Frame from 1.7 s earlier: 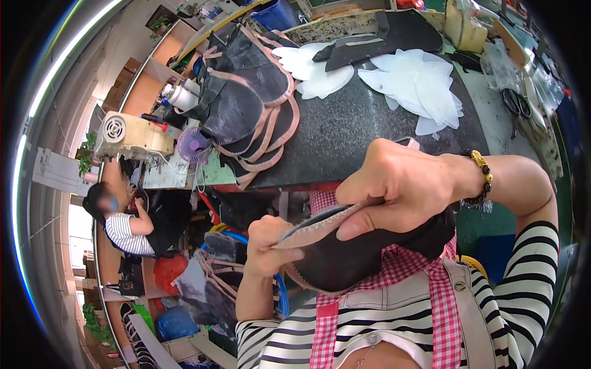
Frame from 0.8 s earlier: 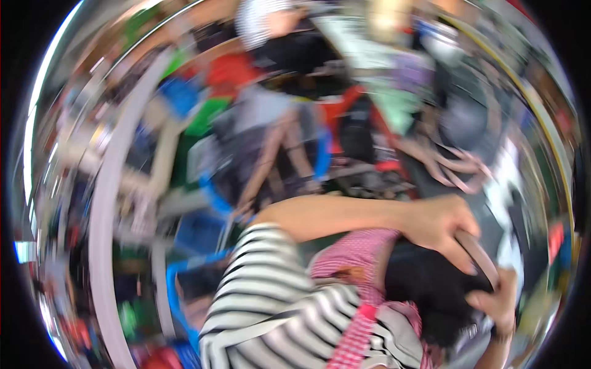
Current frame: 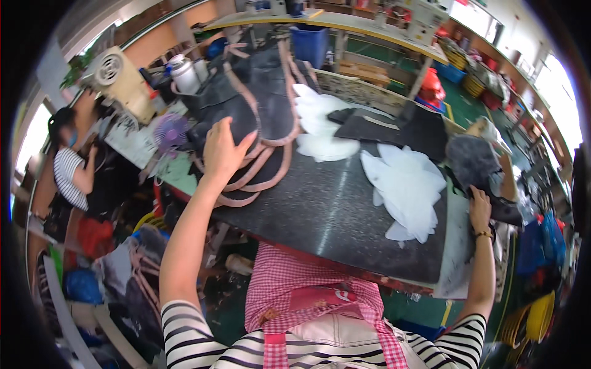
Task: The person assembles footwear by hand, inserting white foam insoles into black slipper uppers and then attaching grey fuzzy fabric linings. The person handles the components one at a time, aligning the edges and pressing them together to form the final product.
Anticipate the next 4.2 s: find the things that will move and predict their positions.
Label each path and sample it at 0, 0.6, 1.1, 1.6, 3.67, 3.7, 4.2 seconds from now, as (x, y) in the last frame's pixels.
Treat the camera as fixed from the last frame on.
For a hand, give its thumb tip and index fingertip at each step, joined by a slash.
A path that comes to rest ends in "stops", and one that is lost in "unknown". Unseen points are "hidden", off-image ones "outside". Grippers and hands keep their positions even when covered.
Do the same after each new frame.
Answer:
black shoe upper with pink trim: (231, 100) (220, 109) (330, 176) (333, 188) (316, 186) (316, 187) (324, 214)
white foam toe insert: hidden hidden hidden (405, 186) (288, 223) (283, 218) (257, 195)
left hand: (251, 134)/(227, 116) (216, 90)/(222, 76) (328, 215)/(337, 192) (386, 222)/(393, 214) (272, 201)/(268, 179) (262, 193)/(259, 172) (302, 139)/(304, 136)
right hand: (473, 198)/(471, 185) (438, 202)/(437, 190) (401, 202)/(416, 197) (420, 198)/(422, 197) (367, 193)/(366, 177) (365, 207)/(367, 184) (356, 172)/(354, 164)

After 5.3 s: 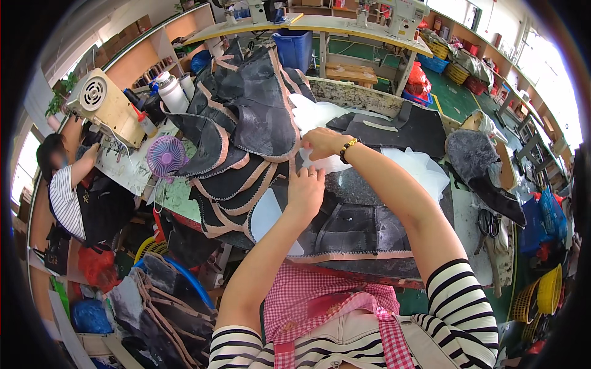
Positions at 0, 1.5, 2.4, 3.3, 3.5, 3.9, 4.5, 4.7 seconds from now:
black shoe upper with pink trim: (337, 228) (326, 220) (323, 223) (325, 234) (318, 226) (368, 284) (268, 210) (255, 230)
white notched foam heel insert: hidden (398, 169) (371, 242) (369, 242) (366, 243) hidden hidden hidden
left hand: (314, 185)/(319, 170) (366, 250)/(375, 229) (354, 241)/(348, 248) (347, 269)/(352, 261) (347, 260)/(351, 252) (358, 296)/(364, 268) (211, 196)/(213, 167) (175, 231)/(177, 203)
right hand: (313, 157)/(310, 150) (422, 186)/(420, 172) (385, 268)/(381, 250) (370, 272)/(368, 259) (373, 266)/(374, 252) (377, 293)/(393, 270) (382, 142)/(379, 128) (400, 124)/(396, 118)

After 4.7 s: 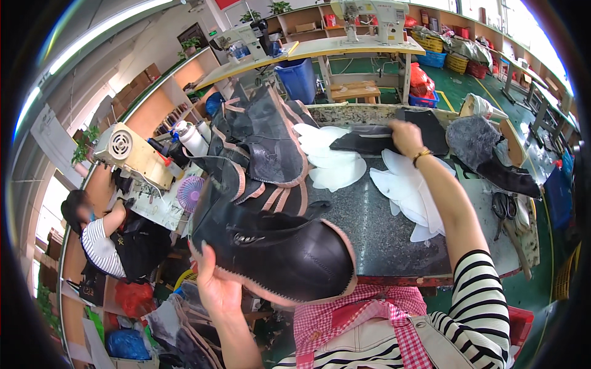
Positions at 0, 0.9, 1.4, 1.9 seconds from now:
black shoe upper with pink trim: (272, 247) (396, 218) (377, 274) (363, 273)
black lining piece with pale strip: (392, 137) (342, 273) (329, 260) (335, 249)
left hand: (202, 248)/(203, 227) (393, 274)/(392, 257) (324, 270)/(342, 268) (321, 273)/(315, 279)
right hand: (395, 131)/(391, 126) (416, 221)/(406, 202) (416, 245)/(405, 245) (366, 255)/(376, 247)

